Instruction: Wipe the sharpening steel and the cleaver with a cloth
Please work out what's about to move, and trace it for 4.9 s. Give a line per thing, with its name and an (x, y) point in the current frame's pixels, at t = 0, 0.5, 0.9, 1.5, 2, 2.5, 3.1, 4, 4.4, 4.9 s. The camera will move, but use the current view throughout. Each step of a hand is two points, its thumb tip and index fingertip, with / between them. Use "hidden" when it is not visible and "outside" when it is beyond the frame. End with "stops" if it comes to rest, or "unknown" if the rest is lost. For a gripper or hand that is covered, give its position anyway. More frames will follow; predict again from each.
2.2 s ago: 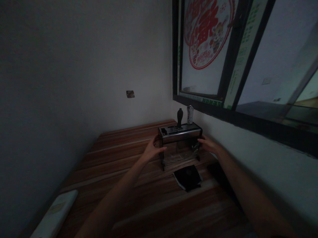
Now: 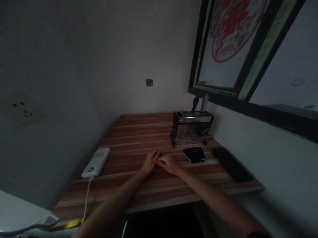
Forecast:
right hand: (155, 161)/(159, 168) (156, 158)/(159, 167) (158, 154)/(159, 164) (158, 156)/(159, 165) stops

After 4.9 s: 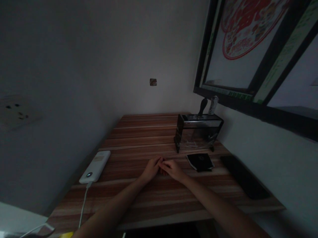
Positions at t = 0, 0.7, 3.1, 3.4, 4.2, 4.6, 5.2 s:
left hand: (163, 158)/(167, 163) (163, 158)/(167, 163) (165, 163)/(168, 165) (164, 163)/(167, 164) (181, 139)/(174, 129) (185, 135)/(178, 122) (182, 133)/(178, 121)

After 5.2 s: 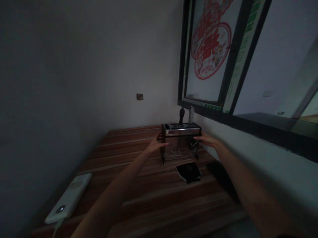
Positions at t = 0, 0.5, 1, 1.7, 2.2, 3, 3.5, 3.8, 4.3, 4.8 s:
black and steel knife holder with knives: (181, 141) (151, 142) (119, 154) (113, 157) stops
black cloth with white edge: (189, 172) (189, 172) (189, 172) (189, 172) (189, 172) (181, 185) (172, 204) (171, 204) (136, 193) (117, 191)
left hand: (168, 144)/(165, 132) (134, 148)/(135, 134) (99, 162)/(103, 149) (93, 164)/(97, 151) (86, 162)/(77, 149) (144, 187)/(149, 177) (157, 211)/(163, 200) (159, 211)/(163, 203) (128, 187)/(136, 178) (118, 188)/(123, 178)
right hand: (194, 138)/(190, 133) (165, 140)/(165, 129) (135, 150)/(138, 137) (128, 152)/(130, 139) (163, 159)/(162, 156) (178, 169)/(178, 170) (161, 181)/(159, 179) (168, 185)/(166, 183) (147, 176)/(147, 174) (152, 174)/(151, 175)

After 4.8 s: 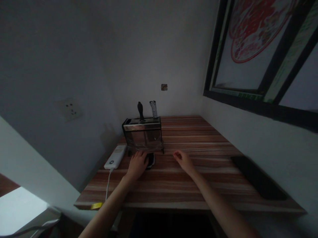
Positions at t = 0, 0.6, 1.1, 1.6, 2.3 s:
left hand: (146, 159)/(150, 153) (148, 166)/(152, 158) (128, 146)/(123, 138) (131, 148)/(126, 141) (133, 149)/(126, 140)
right hand: (174, 155)/(173, 155) (173, 157)/(171, 158) (162, 146)/(166, 135) (160, 137)/(159, 126) (158, 134)/(160, 125)

